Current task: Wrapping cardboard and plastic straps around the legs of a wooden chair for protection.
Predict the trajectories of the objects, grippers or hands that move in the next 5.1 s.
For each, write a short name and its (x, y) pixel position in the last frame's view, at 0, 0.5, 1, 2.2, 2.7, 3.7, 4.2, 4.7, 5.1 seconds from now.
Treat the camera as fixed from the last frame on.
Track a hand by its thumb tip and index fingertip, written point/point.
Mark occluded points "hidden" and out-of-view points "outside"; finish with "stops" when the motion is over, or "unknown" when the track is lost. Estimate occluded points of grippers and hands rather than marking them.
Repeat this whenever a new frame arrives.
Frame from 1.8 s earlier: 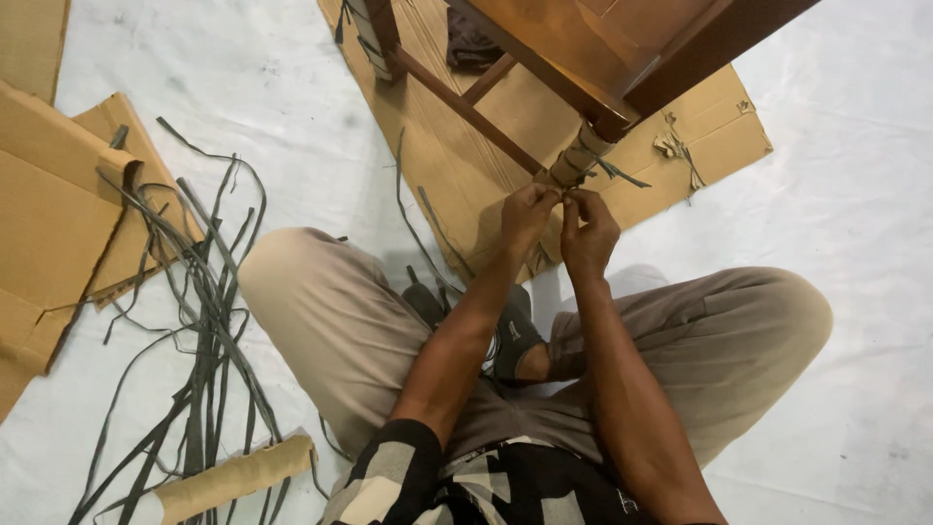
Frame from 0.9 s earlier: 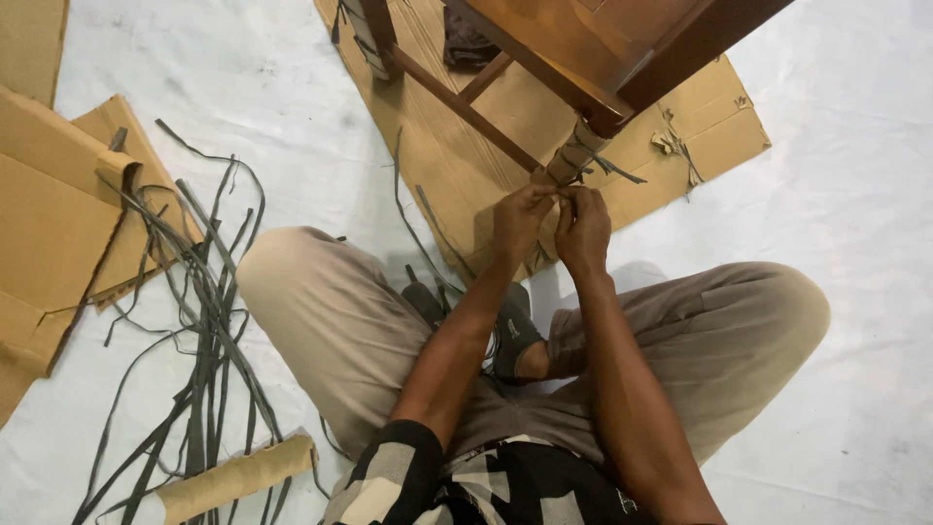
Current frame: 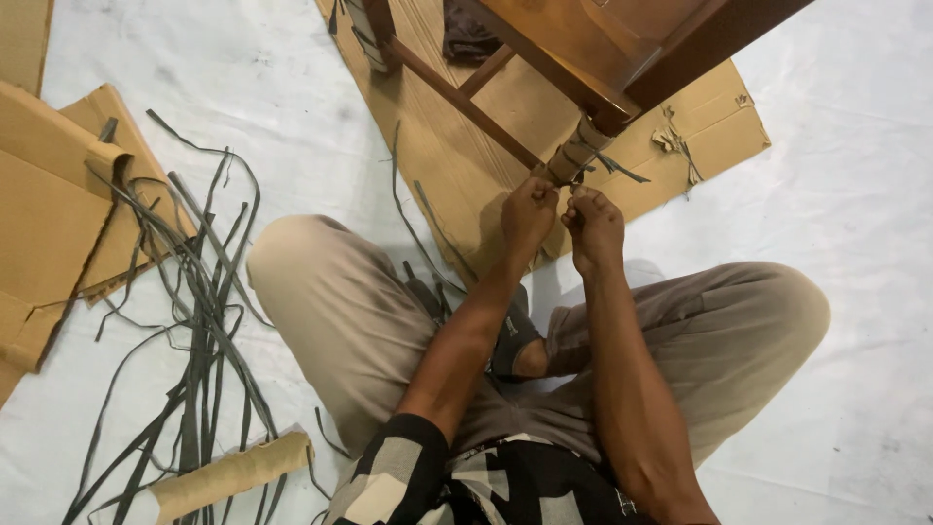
dark plastic strap: (564, 185) (564, 185) (567, 192) (529, 190) stops
thin dark plastic strap: hidden hidden hidden hidden hidden (354, 335) (374, 268) (429, 230) (471, 222)
left hand: (553, 194)/(552, 190) (555, 194)/(553, 188) (540, 224)/(541, 221) (388, 274)/(392, 274) (334, 313)/(334, 308) (216, 324)/(213, 316) (382, 298)/(390, 300) (431, 240)/(434, 242) (459, 207)/(460, 207)
right hand: (577, 197)/(575, 191) (571, 199)/(573, 197) (599, 210)/(570, 208) (384, 261)/(390, 274) (350, 304)/(357, 306) (335, 316)/(344, 318) (376, 226)/(375, 229) (427, 222)/(431, 226) (485, 241)/(486, 245)

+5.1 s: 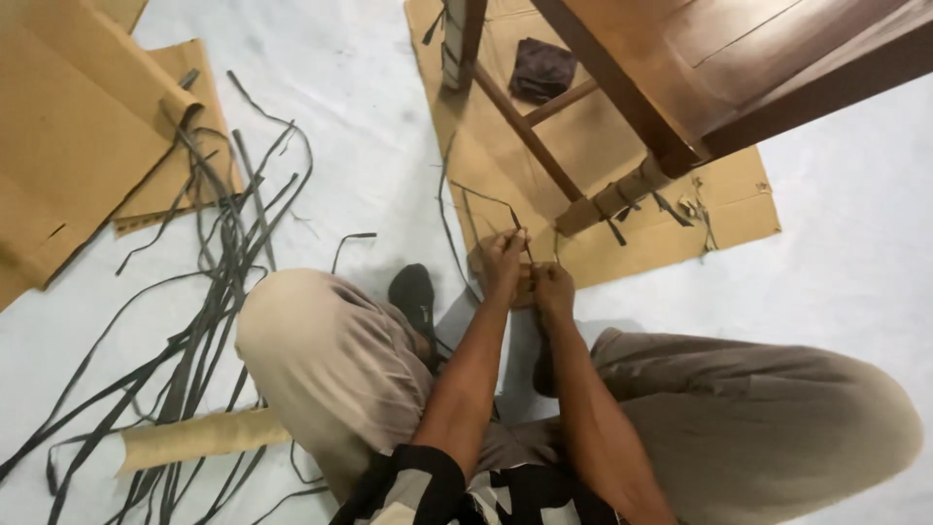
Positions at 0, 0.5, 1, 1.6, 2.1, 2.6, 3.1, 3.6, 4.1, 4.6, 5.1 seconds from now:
thin dark plastic strap: (526, 248) (552, 255) (581, 236) (563, 225) (575, 232) (588, 242) (583, 246) (588, 246) (588, 246) (584, 239) (580, 241)
left hand: (522, 232)/(520, 232) (546, 240)/(543, 246) (554, 223)/(549, 210) (550, 227)/(551, 222) (559, 222)/(553, 215) (573, 241)/(575, 237) (580, 250)/(578, 247) (583, 258)/(579, 254) (571, 262)/(578, 253) (575, 245)/(575, 245) (581, 235)/(561, 240)
right hand: (535, 270)/(533, 274) (568, 270)/(568, 272) (649, 230)/(656, 223) (587, 205)/(585, 218) (598, 233)/(615, 246) (593, 253)/(591, 260) (582, 260)/(577, 263) (597, 250)/(595, 255) (595, 248)/(592, 251) (588, 251)/(588, 251) (592, 245)/(588, 255)

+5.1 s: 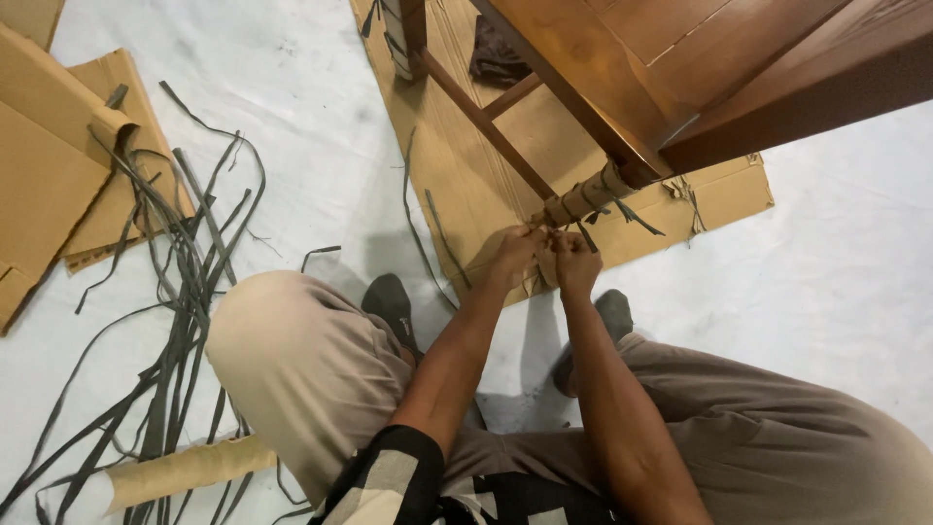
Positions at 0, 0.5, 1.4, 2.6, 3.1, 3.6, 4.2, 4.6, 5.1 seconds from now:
left hand: (549, 223)/(532, 228) (542, 244)/(542, 241) (532, 226)/(530, 226) (550, 249)/(550, 245) (549, 249)/(553, 249) (546, 256)/(553, 246) (533, 243)/(538, 230) (535, 225)/(526, 229) (550, 230)/(548, 230)
right hand: (561, 233)/(558, 243) (551, 242)/(550, 241) (581, 225)/(585, 240) (562, 243)/(557, 249) (545, 258)/(544, 267) (557, 239)/(561, 245) (554, 245)/(552, 240) (557, 241)/(555, 241) (560, 239)/(559, 239)

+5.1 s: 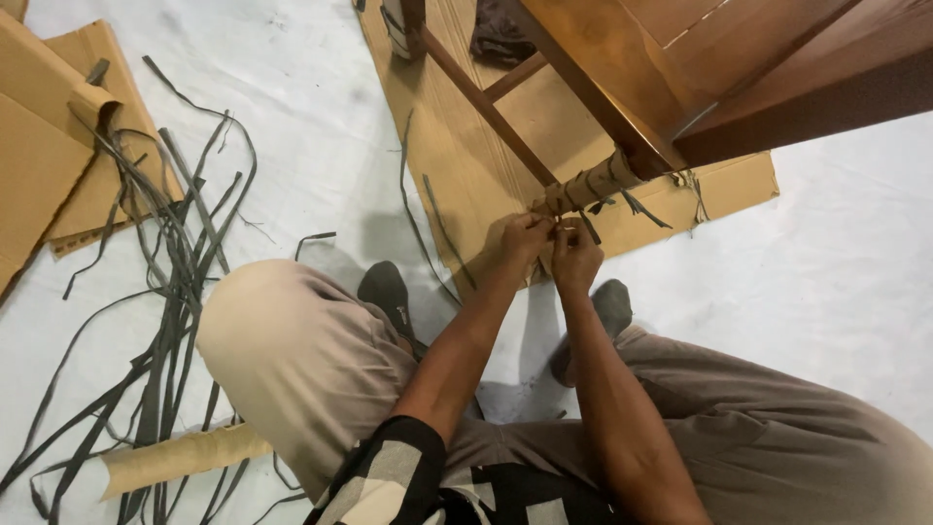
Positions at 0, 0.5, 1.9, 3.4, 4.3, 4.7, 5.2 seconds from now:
curved narrow cardboard strip: (185, 458) (185, 458) (185, 458) (185, 458) (185, 458) (183, 445) (228, 348)
left hand: (551, 219)/(549, 219) (550, 228)/(550, 219) (540, 219)/(544, 220) (434, 251)/(433, 245) (210, 388)/(198, 383) (170, 469)/outside (201, 440)/(167, 432)
right hand: (562, 228)/(561, 229) (557, 235)/(555, 228) (561, 225)/(558, 234) (439, 269)/(439, 275) (325, 349)/(333, 345) (293, 353)/(306, 349) (282, 360)/(292, 358)

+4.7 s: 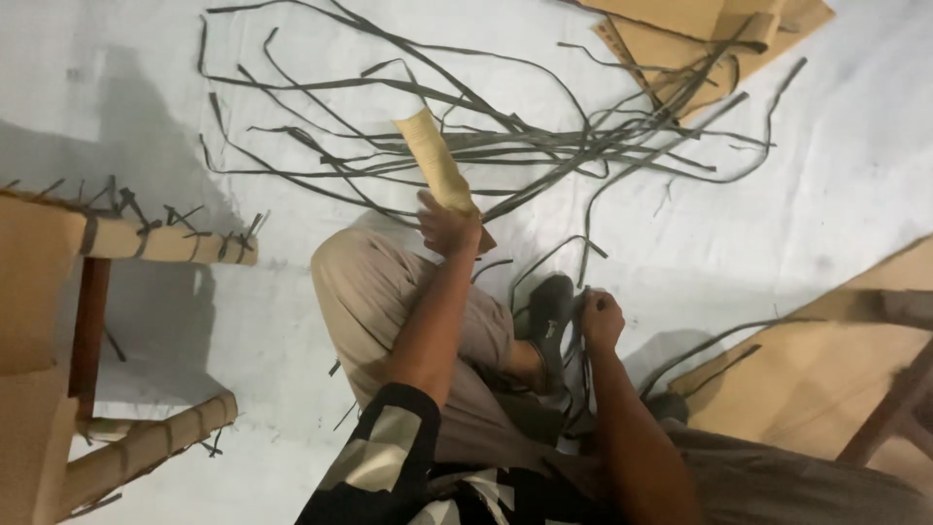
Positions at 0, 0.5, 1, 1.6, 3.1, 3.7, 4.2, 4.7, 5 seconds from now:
curved narrow cardboard strip: (443, 178) (537, 200) (548, 217) stops
grey-green plastic strap: hidden hidden (423, 98) (403, 146) (577, 270) (658, 358) (689, 386) (748, 471) (770, 503)
dark plastic strap with bent tip: (557, 248) (557, 248) (557, 248) hidden (686, 278) (674, 323) stops
left hand: (472, 207)/(417, 191) (508, 233)/(518, 207) (467, 174)/(467, 156) (432, 157)/(427, 154) (594, 257)/(601, 259) (667, 293)/(681, 296) (669, 304)/(686, 304) (759, 399)/(771, 402) (794, 433)/(805, 435)
right hand: (591, 293)/(590, 300) (584, 285)/(582, 290) (571, 288)/(577, 277) (565, 293)/(566, 285) (663, 322)/(651, 322) (689, 352)/(661, 340) (698, 397)/(692, 411) (734, 460)/(716, 467) (739, 499)/(727, 507)

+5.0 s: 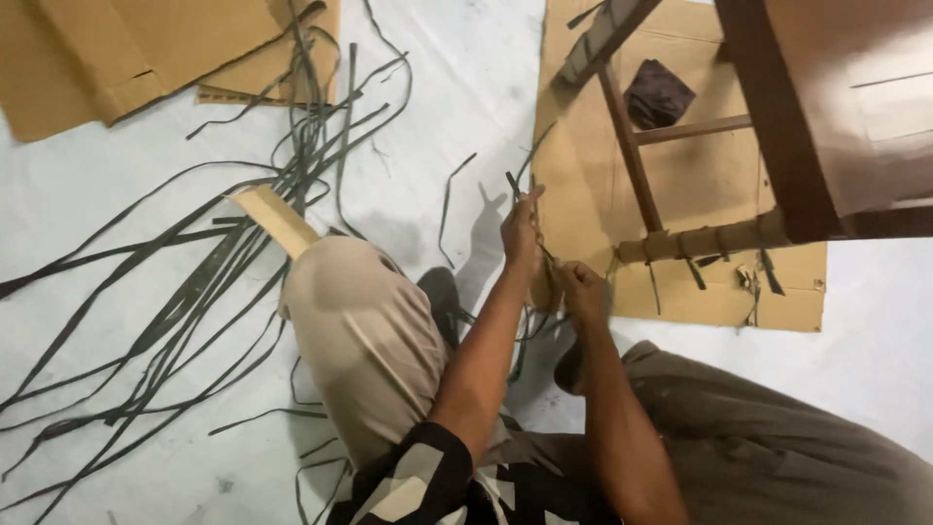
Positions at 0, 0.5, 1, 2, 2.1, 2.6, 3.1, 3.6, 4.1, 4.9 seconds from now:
grey-green plastic strap: (547, 254) (586, 265) (633, 280) (648, 238) (646, 240) (640, 248) (643, 273) (642, 270) (644, 264) (644, 262)
left hand: (522, 194)/(535, 186) (575, 207)/(587, 202) (615, 238)/(620, 236) (622, 242)/(616, 241) (621, 236)/(611, 237) (613, 251)/(605, 252) (618, 279)/(613, 275) (612, 286)/(611, 279) (616, 280)/(613, 277) (610, 272)/(616, 272)
right hand: (559, 263)/(560, 276) (587, 267)/(575, 266) (643, 304)/(638, 320) (696, 239)/(694, 245) (689, 241)/(690, 248) (656, 274)/(652, 286) (626, 297)/(620, 303) (616, 297)/(610, 302) (636, 276)/(640, 274) (632, 277)/(631, 276)

